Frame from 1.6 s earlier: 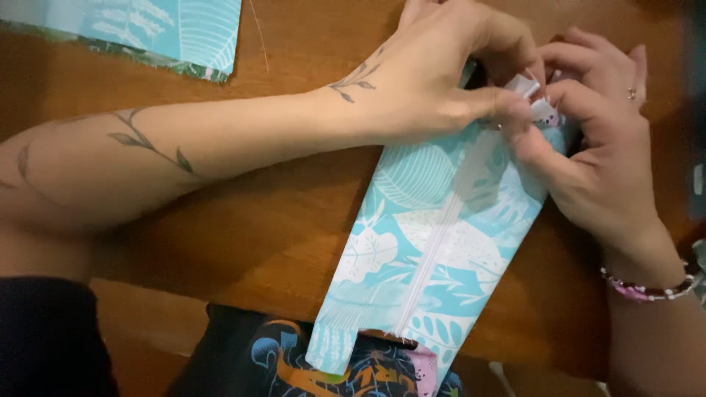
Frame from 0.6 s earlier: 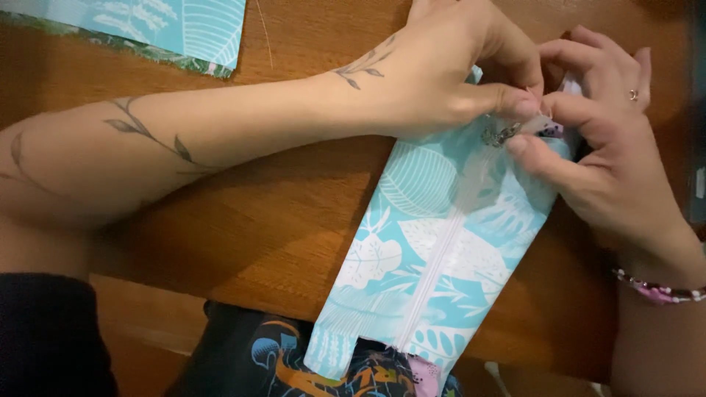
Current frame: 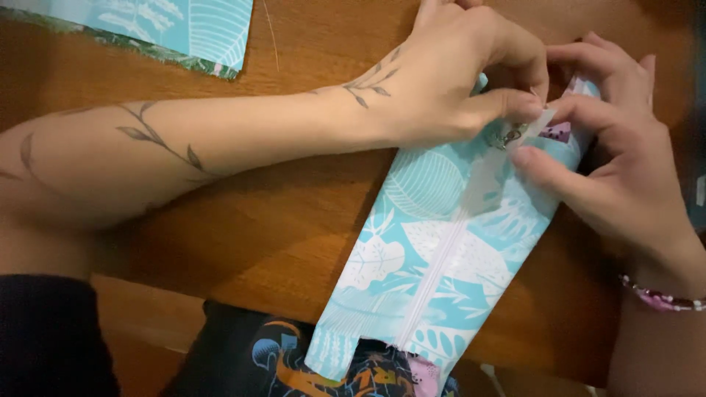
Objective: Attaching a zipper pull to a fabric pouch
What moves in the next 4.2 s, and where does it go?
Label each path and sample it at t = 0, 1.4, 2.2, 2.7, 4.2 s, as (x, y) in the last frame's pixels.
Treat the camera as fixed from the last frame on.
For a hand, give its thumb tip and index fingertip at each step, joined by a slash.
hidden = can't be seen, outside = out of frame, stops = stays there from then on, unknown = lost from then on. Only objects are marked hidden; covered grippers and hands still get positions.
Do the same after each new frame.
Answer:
silver metal zipper pull: (510, 133) (515, 136) (526, 134) (523, 134) (531, 135)
left hand: (539, 110)/(523, 116) (542, 96)/(539, 102) (570, 102)/(553, 116) (553, 96)/(541, 105) (567, 94)/(555, 103)
right hand: (516, 153)/(537, 148) (531, 136)/(540, 141) (541, 149)/(549, 135) (527, 143)/(541, 134) (564, 132)/(555, 121)

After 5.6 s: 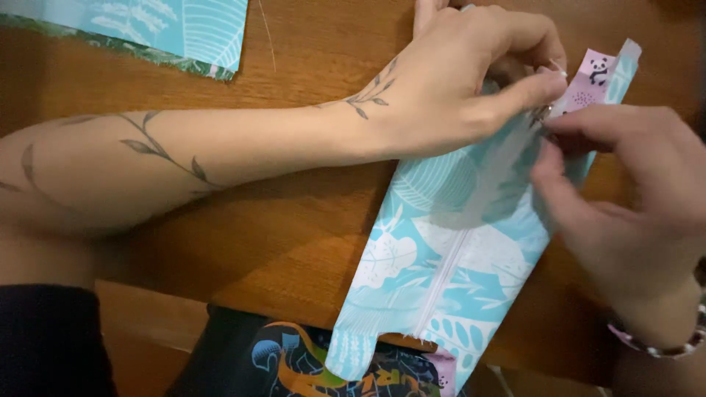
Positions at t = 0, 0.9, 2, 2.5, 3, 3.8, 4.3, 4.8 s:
left hand: (560, 78)/(550, 90) (557, 65)/(549, 80) (523, 123)/(551, 101) (506, 127)/(521, 119) (589, 87)/(562, 108) (573, 77)/(568, 87) (574, 80)/(563, 91) (560, 90)/(552, 97)
right hand: (551, 137)/(556, 120) (537, 140)/(544, 137) (580, 95)/(559, 101) (585, 106)/(555, 93) (576, 91)/(577, 84) (551, 133)/(560, 110) (545, 132)/(559, 130) (541, 137)/(550, 132)

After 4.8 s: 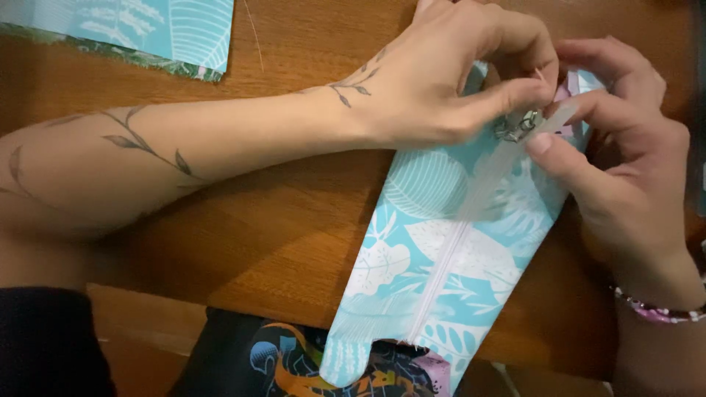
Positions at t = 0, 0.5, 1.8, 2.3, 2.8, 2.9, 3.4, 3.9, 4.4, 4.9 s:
silver metal zipper pull: (517, 125) (503, 135) (511, 133) (520, 132) (516, 133) (514, 135) (512, 137) (517, 126) (526, 125) (526, 125)
left hand: (545, 91)/(538, 98) (535, 111)/(531, 110) (552, 105)/(538, 105) (551, 95)/(540, 104) (553, 99)/(533, 109) (550, 108)/(541, 114) (559, 116)/(539, 122) (553, 85)/(546, 106) (555, 102)/(544, 106) (521, 128)/(539, 111)
right hand: (529, 136)/(539, 131) (513, 149)/(528, 148) (531, 142)/(545, 145) (534, 134)/(540, 132) (528, 139)/(540, 135) (527, 140)/(528, 120) (526, 130)/(535, 135) (525, 149)/(534, 129) (518, 139)/(541, 137) (512, 133)/(540, 135)

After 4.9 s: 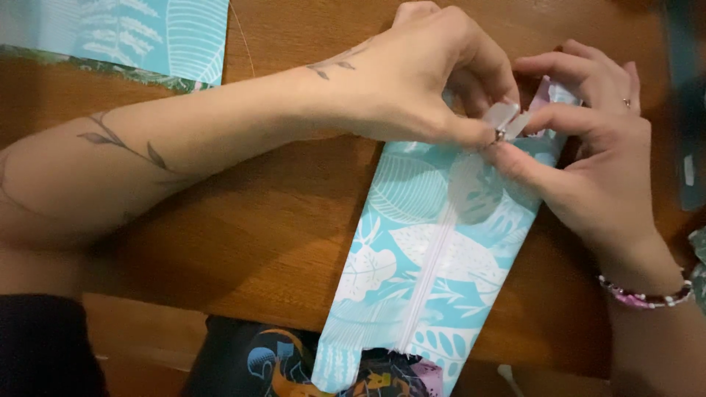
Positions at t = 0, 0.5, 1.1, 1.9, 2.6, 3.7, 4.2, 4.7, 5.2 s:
left hand: (490, 139)/(505, 124) (480, 149)/(499, 125) (495, 142)/(512, 112) (478, 142)/(509, 108) (487, 140)/(506, 127) (486, 150)/(508, 121) (505, 144)/(505, 120) (516, 145)/(505, 129) (507, 140)/(513, 118)
right hand: (486, 144)/(511, 146) (498, 149)/(509, 145) (504, 144)/(518, 149) (501, 147)/(515, 149) (499, 147)/(511, 144) (496, 152)/(507, 148) (498, 149)/(514, 151) (501, 149)/(515, 148) (502, 156)/(521, 146)

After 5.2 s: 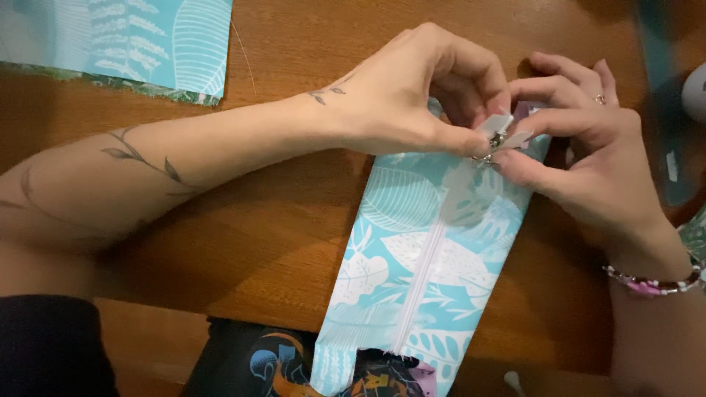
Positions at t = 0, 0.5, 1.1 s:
left hand: (490, 150)/(494, 129) (500, 150)/(500, 132) (503, 146)/(514, 139)

